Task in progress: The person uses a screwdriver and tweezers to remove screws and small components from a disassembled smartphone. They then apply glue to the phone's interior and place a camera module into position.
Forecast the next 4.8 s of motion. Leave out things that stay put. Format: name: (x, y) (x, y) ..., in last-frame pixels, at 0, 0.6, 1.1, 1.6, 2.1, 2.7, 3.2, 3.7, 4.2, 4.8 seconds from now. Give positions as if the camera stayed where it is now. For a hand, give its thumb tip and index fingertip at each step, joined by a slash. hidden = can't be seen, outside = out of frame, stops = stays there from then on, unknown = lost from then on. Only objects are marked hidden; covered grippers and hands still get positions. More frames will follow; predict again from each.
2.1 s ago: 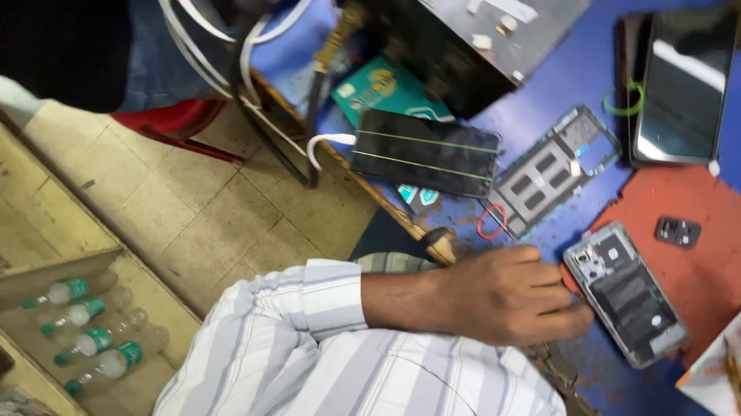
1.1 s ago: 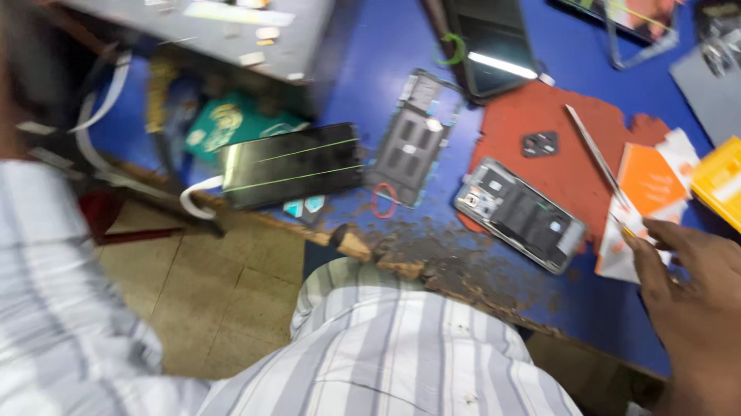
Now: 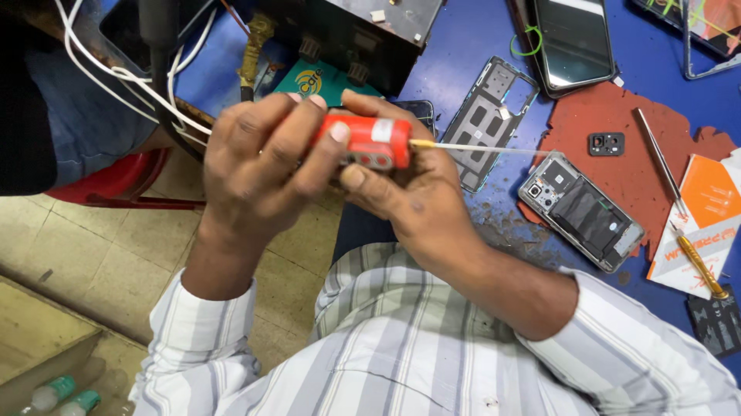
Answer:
red rotary tool with long metal tip: (361, 141) outside (666, 237) (648, 215) (677, 257) (667, 239) (659, 231) (650, 231) (704, 296) (685, 266)
left hand: (337, 133)/(339, 117) (215, 154)/(212, 141) (582, 265)/(602, 243) (584, 237)/(595, 216) (581, 239)/(598, 217) (584, 240)/(596, 221) stops
right hand: (344, 178)/(350, 107) outside (636, 245)/(668, 210) (624, 224)/(657, 188) (651, 268)/(685, 229) (643, 254)/(674, 212) (630, 243)/(658, 205) (627, 246)/(658, 210) (683, 301)/(707, 267) (658, 279)/(691, 239)

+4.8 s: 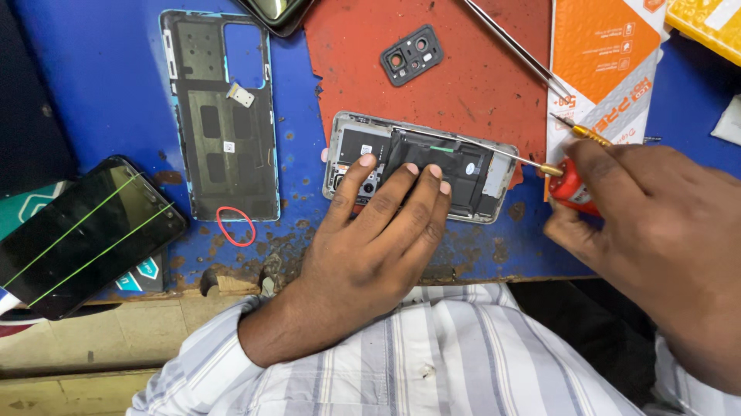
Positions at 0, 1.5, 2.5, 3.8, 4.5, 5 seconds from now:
red rotary tool with long metal tip: (575, 190) (619, 218) (602, 233) (604, 238) (603, 246) (601, 249)
right hand: (550, 213)/(574, 148) (591, 224)/(621, 184) (582, 245)/(612, 201) (582, 249)/(614, 208) (581, 258)/(613, 215) (582, 261)/(607, 219)

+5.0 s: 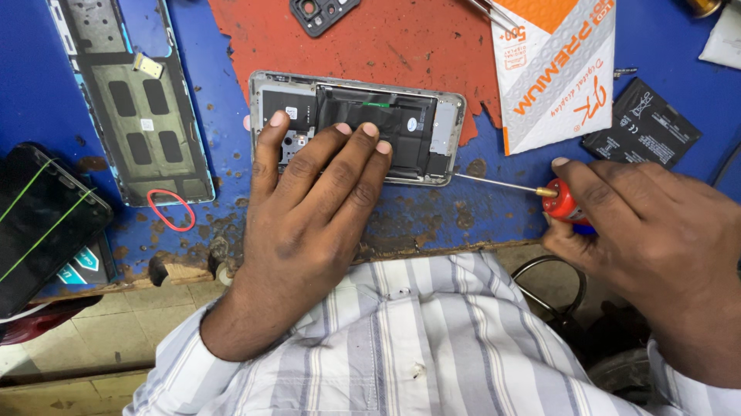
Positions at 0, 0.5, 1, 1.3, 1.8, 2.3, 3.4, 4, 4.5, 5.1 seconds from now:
red rotary tool with long metal tip: (564, 202) (557, 210) (550, 212) (545, 212) (543, 214) (537, 222) (535, 217) (537, 217) (535, 213) (524, 218)
left hand: (368, 185)/(381, 148) (369, 185)/(382, 149) (367, 189)/(380, 151) (365, 187)/(378, 149) (368, 191)/(377, 155) (355, 190)/(377, 142) stops
right hand: (546, 218)/(566, 166) (540, 223)/(561, 173) (539, 222)/(554, 178) (534, 228)/(542, 174) (531, 225)/(539, 174) (531, 249)/(541, 188) (522, 241)/(536, 180) (521, 229)/(537, 176) (513, 228)/(534, 172) (509, 230)/(527, 183)

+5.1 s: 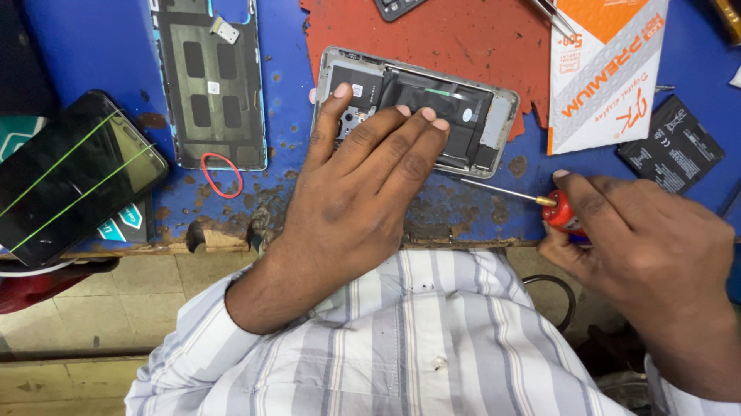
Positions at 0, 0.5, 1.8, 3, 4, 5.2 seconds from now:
red rotary tool with long metal tip: (563, 214) (548, 210) (546, 206) (590, 198) outside outside
left hand: (403, 167)/(437, 122) (398, 165)/(433, 115) (395, 163)/(427, 111) (293, 268)/(256, 274) (360, 188)/(381, 136) (366, 185)/(382, 133)
right hand: (545, 225)/(571, 180) (531, 224)/(552, 173) (519, 221)/(548, 167) (523, 217)/(537, 155) (490, 1)/outside outside

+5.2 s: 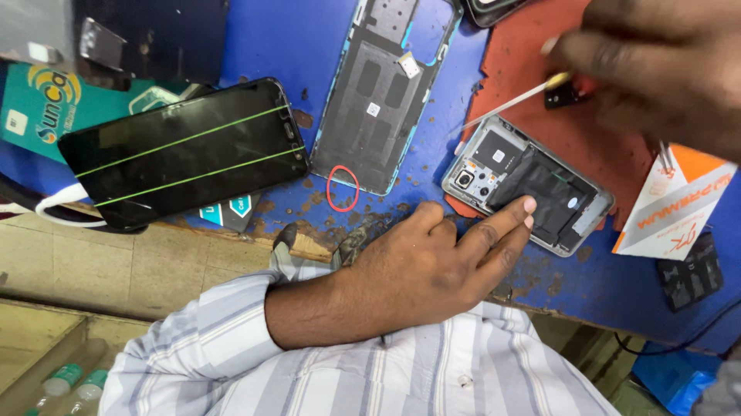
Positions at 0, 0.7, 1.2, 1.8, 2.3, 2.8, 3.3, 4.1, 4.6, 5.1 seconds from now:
red rotary tool with long metal tip: (586, 83) (710, 182) outside stops
left hand: (480, 256)/(514, 220) (479, 271)/(526, 245) (481, 279)/(517, 253) (473, 279)/(507, 253) (464, 281)/(502, 250) (453, 267)/(489, 252) (438, 268)/(483, 249) outside unknown
right hand: (596, 95)/(552, 47) (697, 190)/outside (567, 58)/outside (581, 26)/outside outside outside outside (550, 161)/(565, 145) unknown

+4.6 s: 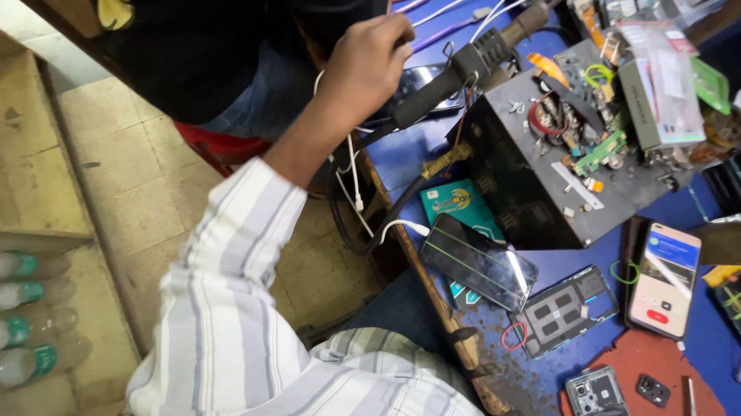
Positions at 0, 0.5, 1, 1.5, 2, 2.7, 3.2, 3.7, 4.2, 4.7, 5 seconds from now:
purple brush: (446, 32) (594, 283) outside outside (693, 413) outside outside outside outside outside outside

